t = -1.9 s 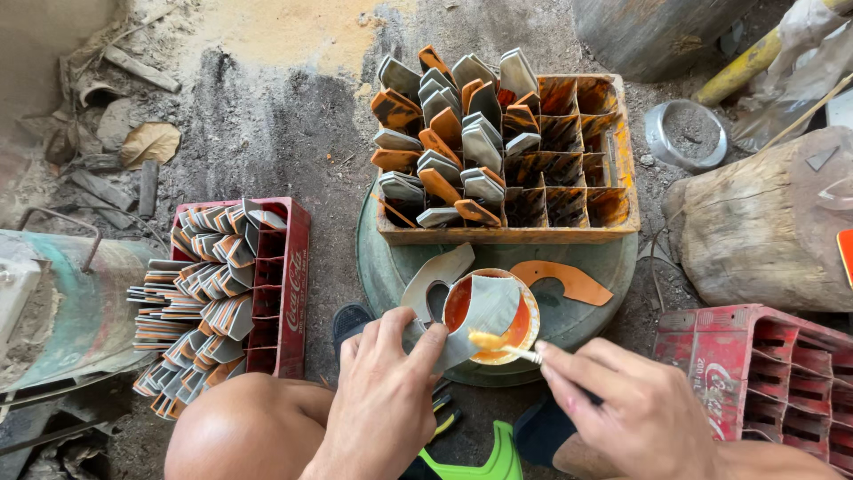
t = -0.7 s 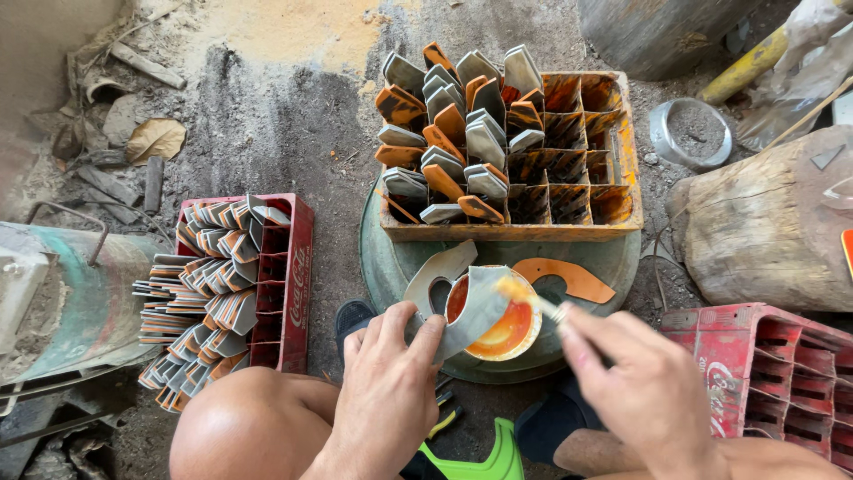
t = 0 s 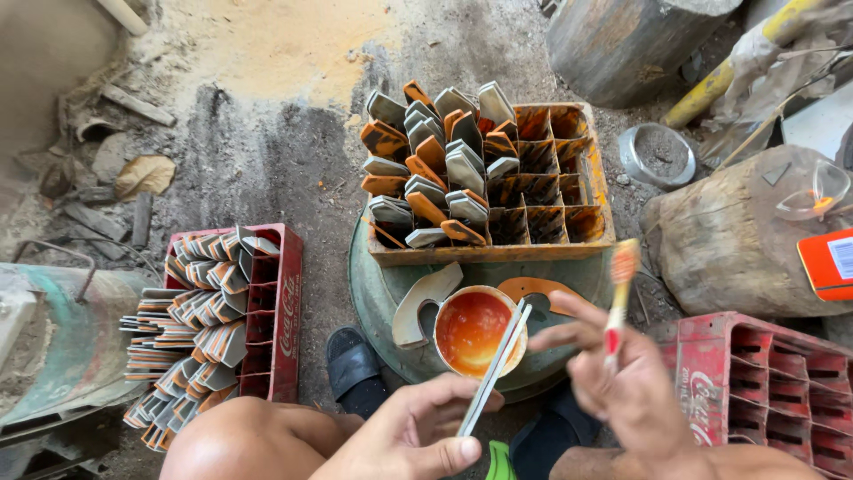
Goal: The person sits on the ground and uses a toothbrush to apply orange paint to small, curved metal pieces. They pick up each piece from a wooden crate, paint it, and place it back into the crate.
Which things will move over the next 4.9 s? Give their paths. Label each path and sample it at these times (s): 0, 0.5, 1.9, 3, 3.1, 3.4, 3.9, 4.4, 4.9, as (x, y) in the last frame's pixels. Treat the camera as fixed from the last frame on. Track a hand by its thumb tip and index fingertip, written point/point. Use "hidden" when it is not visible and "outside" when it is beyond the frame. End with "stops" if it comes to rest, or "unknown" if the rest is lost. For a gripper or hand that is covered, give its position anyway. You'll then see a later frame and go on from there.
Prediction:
white and red toothbrush: (614, 331) (590, 342) (778, 335) (820, 387) (812, 389) (795, 387) (797, 387) (804, 381) (805, 383)
gray curved metal pieces: (493, 371) (519, 383) (489, 198) (476, 190) (478, 190) (480, 190) (495, 191) stops
left hand: (478, 450)/(497, 397) (513, 449)/(513, 371) (473, 216)/(448, 198) (495, 183)/(465, 183) (497, 183)/(470, 184) (497, 183)/(469, 183) (507, 191)/(472, 166) (477, 189)/(482, 177) (523, 280)/(520, 274)
right hand: (584, 358)/(559, 300) (555, 362)/(533, 313) (750, 337)/(709, 282) (745, 405)/(733, 326) (740, 406)/(727, 328) (729, 407)/(715, 330) (725, 407)/(717, 328) (732, 402)/(727, 330) (732, 402)/(716, 340)

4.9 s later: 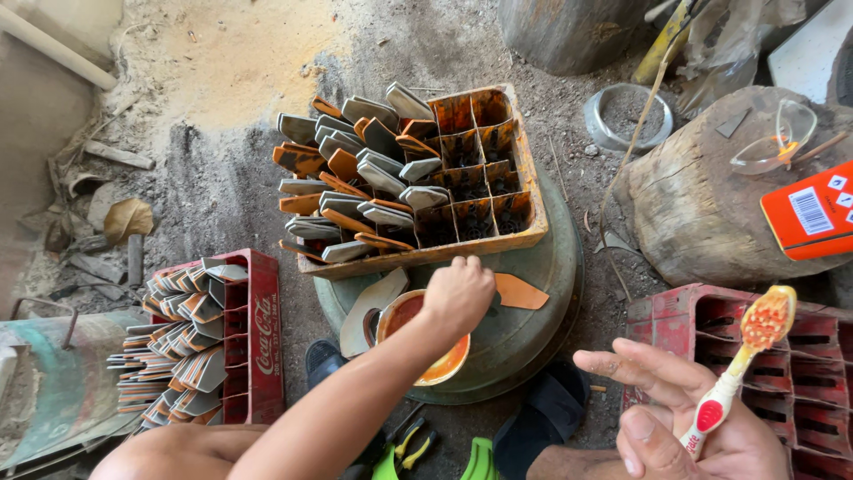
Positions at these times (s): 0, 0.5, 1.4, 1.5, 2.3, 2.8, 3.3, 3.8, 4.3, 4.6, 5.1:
white and red toothbrush: (720, 396) (661, 341) (451, 329) (444, 322) (423, 382) (431, 389) (409, 376) (408, 371) (398, 374) (452, 323) (423, 348)
orange curved metal piece: (508, 287) (511, 292) (268, 414) (269, 417) (253, 403) (249, 371) (329, 352) (330, 358) (325, 355) (316, 357) (301, 356)
left hand: (478, 287)/(476, 280) (492, 290)/(496, 275) (311, 438)/(289, 420) (309, 436)/(286, 419) (302, 422)/(282, 405) (294, 382)/(306, 370) (351, 387)/(369, 382) (351, 397)/(369, 390) (342, 405)/(360, 393) (327, 407)/(347, 400) (318, 403)/(338, 400)
right hand: (639, 419)/(631, 349) (635, 379)/(649, 310) (450, 336)/(449, 326) (441, 325)/(439, 316) (428, 397)/(427, 378) (445, 391)/(434, 391) (414, 409)/(403, 372) (426, 398)/(400, 363) (411, 394)/(392, 360) (458, 340)/(451, 308) (445, 373)/(426, 343)

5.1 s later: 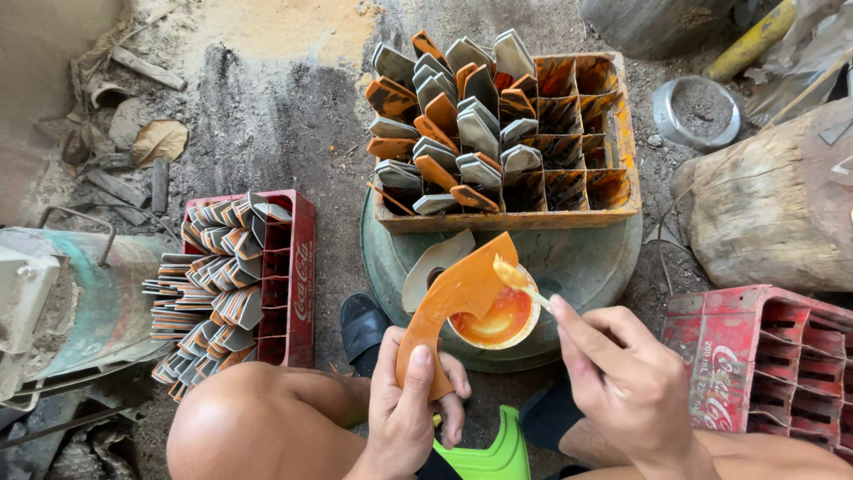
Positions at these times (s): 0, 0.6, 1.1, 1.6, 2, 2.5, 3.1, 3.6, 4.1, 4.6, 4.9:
white and red toothbrush: (548, 305) (473, 364) (470, 381) (509, 333) (502, 335) (507, 304) (483, 354) (593, 311) (552, 301) (564, 339) (605, 299)
orange curved metal piece: (446, 296) (453, 309) (452, 321) (446, 316) (442, 307) (383, 290) (371, 283) (414, 292) (464, 328) (473, 337) (482, 341)
left hand: (417, 352)/(431, 351) (389, 374)/(437, 357) (376, 383)/(440, 365) (373, 380)/(431, 362) (381, 362)/(424, 360) (356, 365)/(387, 333) (396, 357)/(400, 321) (408, 358)/(375, 325) (446, 384)/(424, 347) (447, 392)/(431, 355) (450, 398)/(436, 361)
right hand: (567, 334)/(559, 300) (506, 398)/(478, 360) (507, 407)/(472, 371) (531, 361)/(511, 333) (516, 367)/(501, 330) (513, 321)/(504, 295) (487, 363)/(480, 344) (608, 337)/(588, 319) (565, 332)/(559, 305) (580, 359)/(568, 324) (606, 322)/(608, 293)

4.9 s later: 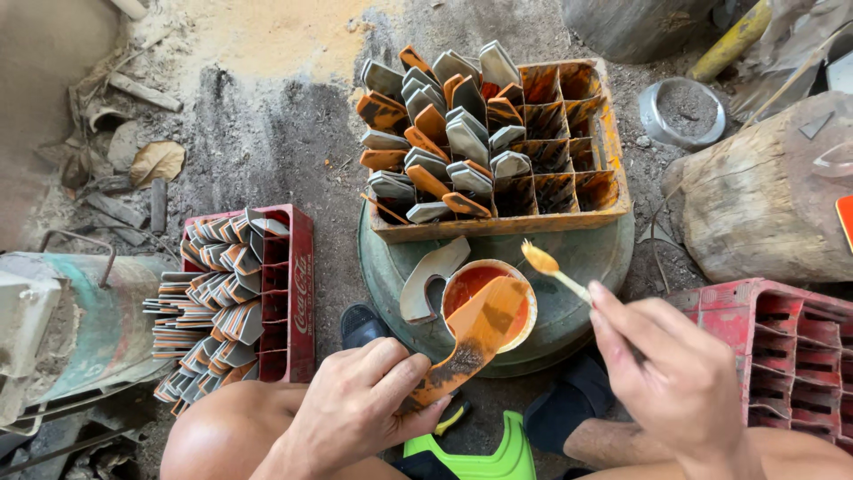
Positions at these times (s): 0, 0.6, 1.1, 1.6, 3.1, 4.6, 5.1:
white and red toothbrush: (588, 297) (493, 362) (499, 387) (510, 355) (506, 419) (475, 368) (508, 353)
orange curved metal piece: (471, 344) (460, 336) (452, 328) (442, 326) (485, 383) (382, 315) (447, 366)
left hand: (441, 402)/(426, 365) (440, 396)/(423, 357) (448, 400)/(411, 343) (406, 366)/(398, 310) (449, 410)/(431, 312) (399, 347)/(396, 310) (433, 405)/(470, 366)
right hand: (591, 320)/(591, 291) (517, 381)/(501, 348) (532, 395)/(513, 365) (526, 389)/(506, 355) (505, 419)/(518, 403) (482, 362)/(471, 359) (527, 384)/(507, 352)

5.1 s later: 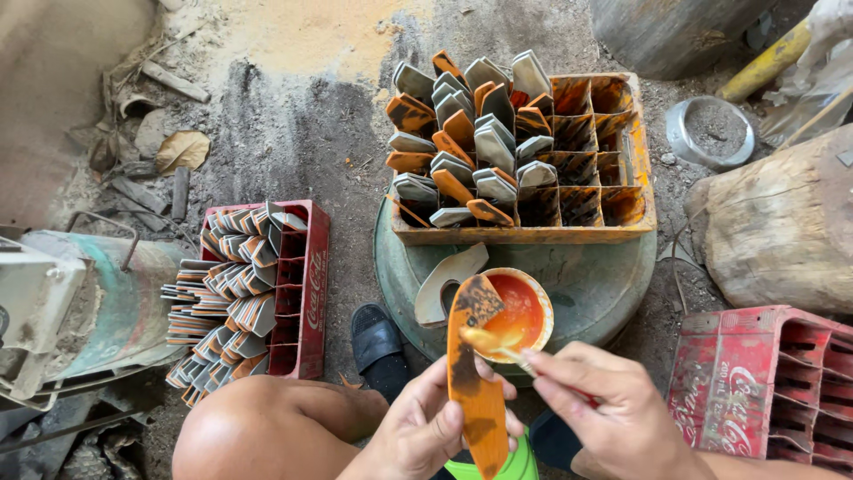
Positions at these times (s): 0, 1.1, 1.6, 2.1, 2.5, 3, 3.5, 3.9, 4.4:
white and red toothbrush: (525, 361) (548, 357) (547, 329) (570, 332) (578, 319) (560, 344) (589, 321) (543, 369) (566, 322)
orange curved metal piece: (465, 371) (473, 375) (463, 372) (487, 341) (487, 335) (492, 348) (500, 362) (490, 352) (488, 338)
left hand: (451, 410)/(488, 372) (457, 447)/(491, 402) (456, 446)/(488, 391) (421, 387)/(462, 330) (423, 383)/(460, 328) (425, 389)/(466, 338) (426, 392)/(472, 348) (430, 391)/(468, 338) (428, 384)/(464, 329)
right hand: (543, 394)/(525, 361) (553, 381)/(539, 343) (556, 364)/(550, 323) (592, 361)/(578, 327) (592, 348)/(586, 315) (573, 368)/(559, 334) (602, 353)/(591, 317) (575, 399)/(545, 359) (582, 349)/(577, 315)

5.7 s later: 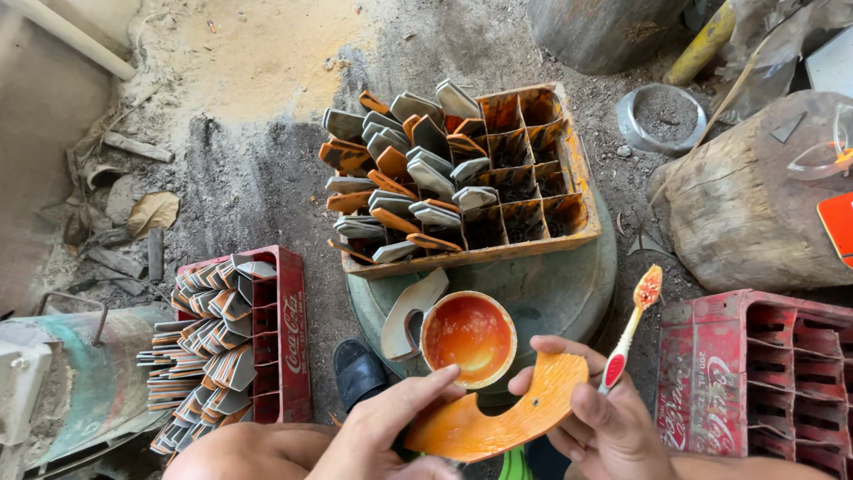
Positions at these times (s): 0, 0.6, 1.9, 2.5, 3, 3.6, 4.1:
white and red toothbrush: (618, 360) (692, 331) (792, 379) (802, 381) (795, 383) (781, 383) (781, 382)
orange curved metal piece: (504, 427) (499, 300) (459, 188) (459, 189) (463, 187) (470, 178) (477, 177)
left hand: (453, 479)/(448, 373) (435, 321)/(442, 259) (455, 181)/(429, 141) (467, 182)/(428, 131) (462, 182)/(428, 134) (468, 161)/(445, 128) (464, 166)/(474, 160)
right hand: (589, 389)/(541, 344) (663, 340)/(606, 290) (687, 397)/(660, 335) (696, 397)/(667, 338) (692, 406)/(661, 347) (687, 414)/(654, 355) (680, 408)/(651, 354)

